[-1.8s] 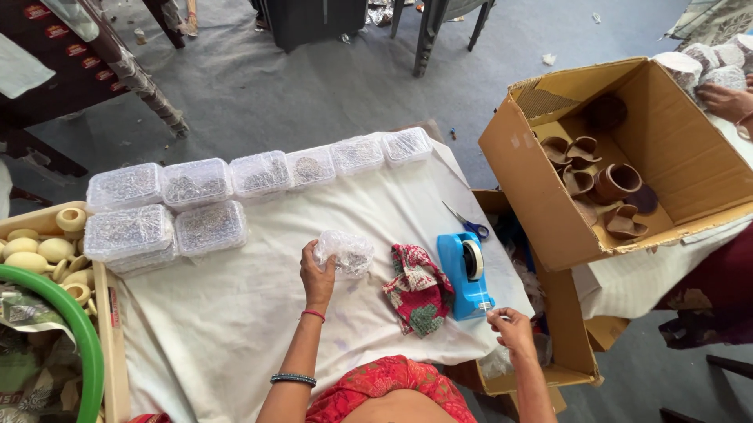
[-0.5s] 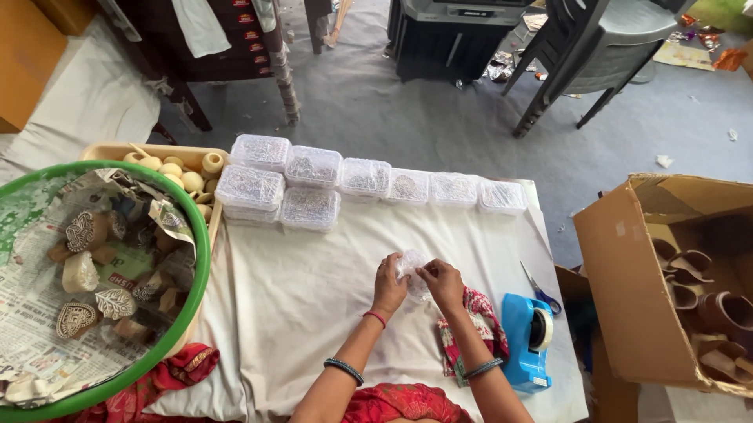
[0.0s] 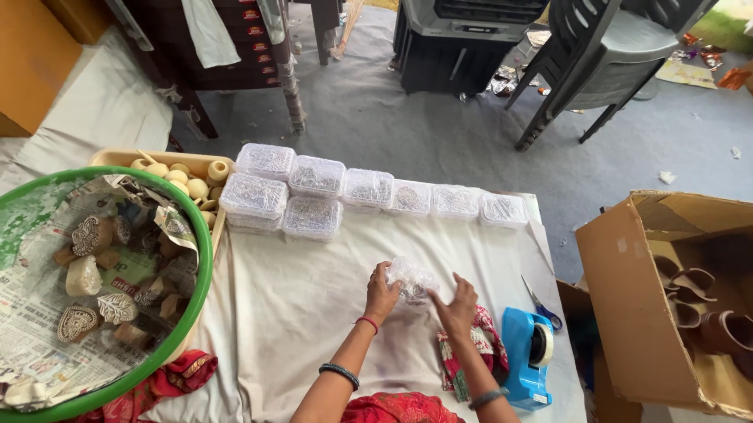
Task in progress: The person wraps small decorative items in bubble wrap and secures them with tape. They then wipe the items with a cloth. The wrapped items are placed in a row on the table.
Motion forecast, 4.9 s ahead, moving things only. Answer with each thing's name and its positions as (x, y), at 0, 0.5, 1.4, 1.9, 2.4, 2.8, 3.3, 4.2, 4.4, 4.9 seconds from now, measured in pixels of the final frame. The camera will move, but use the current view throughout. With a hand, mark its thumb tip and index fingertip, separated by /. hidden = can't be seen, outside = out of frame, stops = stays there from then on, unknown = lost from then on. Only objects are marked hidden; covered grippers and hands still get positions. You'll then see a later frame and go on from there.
bubble-wrapped clear plastic box: (413, 281) (406, 286) (406, 299) stops
left hand: (400, 282)/(389, 262) (386, 284)/(375, 272) (406, 314)/(408, 298) (405, 307)/(406, 298) (404, 307)/(406, 300) (404, 307)/(410, 293) (402, 308)/(410, 297) (406, 318)/(411, 296) stops
right hand: (426, 293)/(454, 273) (446, 295)/(443, 289) (424, 299)/(431, 296) (469, 341)/(473, 322) (412, 328)/(415, 300) (413, 329)/(414, 301) (416, 321)/(421, 297) (539, 378)/(540, 377) (546, 380)/(548, 382) (533, 403)/(527, 412)

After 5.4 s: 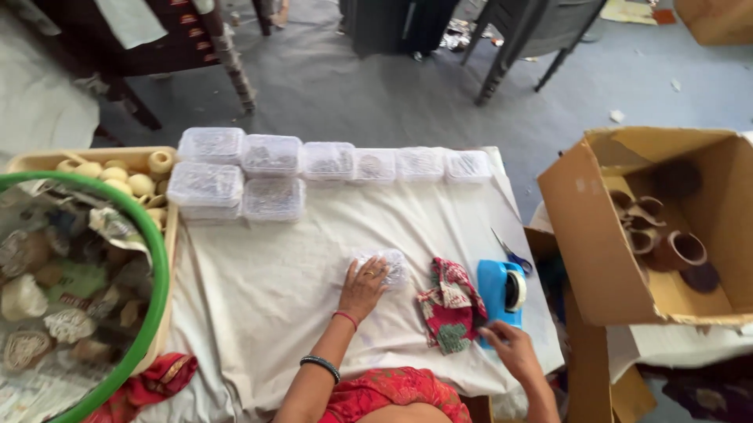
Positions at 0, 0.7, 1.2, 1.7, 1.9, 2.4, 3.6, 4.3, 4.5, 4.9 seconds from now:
left hand: (386, 288)/(387, 268) (389, 286)/(390, 267) (390, 287)/(391, 268) (391, 289)/(392, 269) (392, 289)/(392, 269) (390, 289)/(391, 265) (390, 289)/(391, 269) (386, 290)/(391, 260) (385, 285)/(388, 257) (358, 265)/(351, 263)
right hand: (486, 333)/(488, 335) (393, 257)/(400, 262) (405, 271)/(405, 254) (401, 271)/(398, 255) (399, 268)/(397, 252) (397, 280)/(400, 261) (415, 292)/(404, 279) (406, 290)/(406, 271) (405, 289)/(405, 270) (410, 270)/(417, 262)

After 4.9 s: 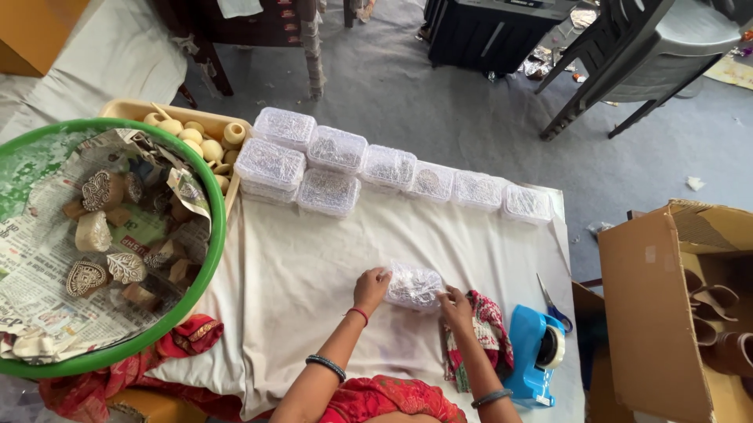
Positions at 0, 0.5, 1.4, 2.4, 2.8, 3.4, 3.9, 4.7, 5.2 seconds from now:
bubble-wrapped clear plastic box: (414, 287) (417, 275) (412, 286) (411, 284) (395, 276) (405, 276) (407, 281) (401, 294) (392, 298)
left hand: (389, 272)/(382, 268) (389, 272)/(387, 262) (387, 275)/(382, 268) (376, 283)/(379, 270) (387, 289)/(390, 271) (386, 288)/(387, 270) (388, 275)/(368, 262) (383, 288)/(366, 272) (373, 295)/(354, 277)
right hand: (440, 290)/(448, 283) (443, 309)/(448, 280) (433, 288)/(447, 273) (387, 274)/(393, 275) (397, 273)/(413, 266) (402, 281)/(427, 254) (444, 297)/(443, 293) (423, 296)/(418, 298) (415, 298)/(419, 299)

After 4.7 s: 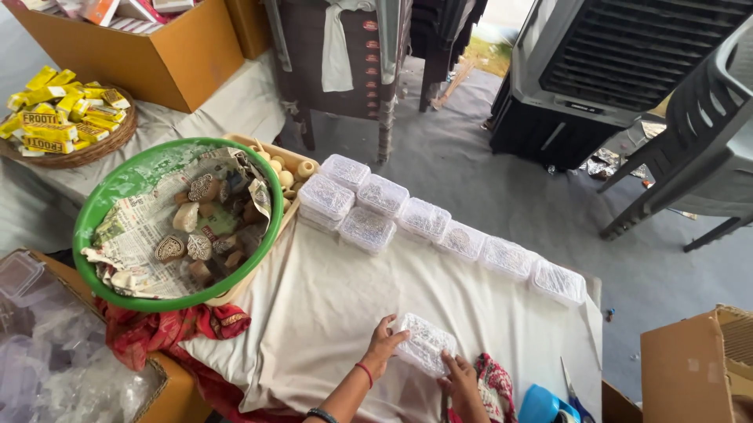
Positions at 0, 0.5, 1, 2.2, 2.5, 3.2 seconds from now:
bubble-wrapped clear plastic box: (425, 344) (418, 346) (497, 319) (563, 269) (562, 269) (561, 256)
left hand: (408, 333)/(396, 315) (398, 337)/(384, 317) (392, 328)/(393, 338) (385, 340)/(384, 351) (382, 342)/(381, 353) (379, 342)/(377, 353)
right hand: (446, 352)/(441, 355) (437, 352)/(443, 358) (519, 341)/(515, 343) (577, 283)/(575, 292) (579, 284)/(576, 287) (547, 286)/(547, 246)

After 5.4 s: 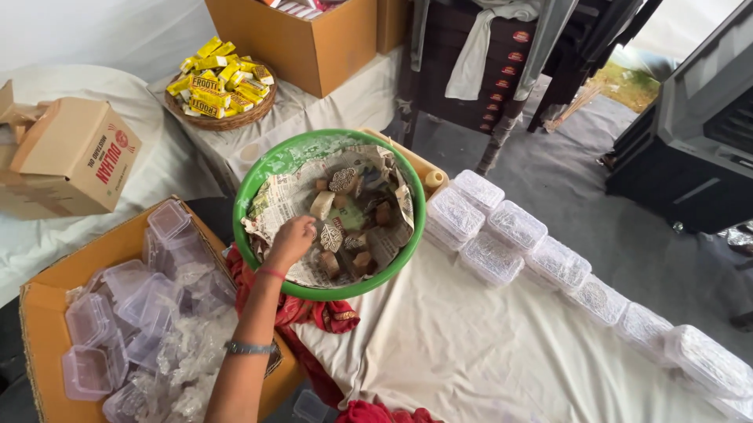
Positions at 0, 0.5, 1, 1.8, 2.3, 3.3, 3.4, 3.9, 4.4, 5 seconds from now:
red and green patterned cloth: hidden hidden outside outside (529, 408) (520, 416) (523, 418) (528, 413) outside (543, 418)
heart-shaped carved wooden printing block: (307, 233) (305, 231) (273, 192) (517, 395) (504, 385) (502, 389) (503, 389) (510, 396) (522, 392) (545, 401)
left hand: (309, 227)/(311, 219) (300, 241)/(302, 209) (292, 201)/(266, 183) (520, 413)/(530, 376) (509, 402)/(516, 377) (508, 400)/(514, 387) (507, 400)/(516, 389) (506, 406)/(517, 385) (517, 405)/(523, 382) (542, 382)/(548, 395)

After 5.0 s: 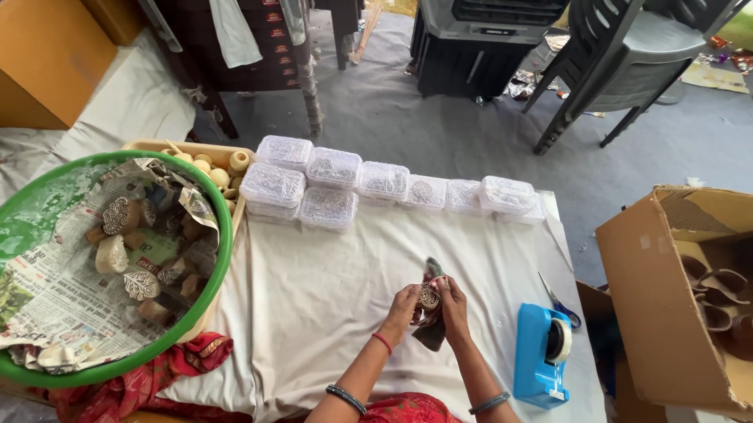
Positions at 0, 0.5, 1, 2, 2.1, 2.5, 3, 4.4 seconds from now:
red and green patterned cloth: (432, 311) (434, 316) (427, 332) (439, 319) (441, 320) (425, 286) (433, 282) (438, 322)
heart-shaped carved wooden printing block: (427, 297) (427, 290) (426, 281) (435, 293) (429, 297) (416, 297) (422, 293) (424, 296)
left hand: (418, 285)/(428, 291) (417, 284)/(429, 285) (424, 283)/(416, 273) (430, 293)/(422, 284) (431, 299)/(424, 287) (419, 298)/(410, 263) (423, 298)/(420, 262) (426, 297)/(420, 286)
right hand: (442, 281)/(434, 277) (446, 298)/(443, 291) (434, 302)/(435, 300) (448, 287)/(444, 285) (447, 289)/(446, 289) (423, 299)/(421, 287) (436, 298)/(431, 284) (428, 312)/(435, 295)

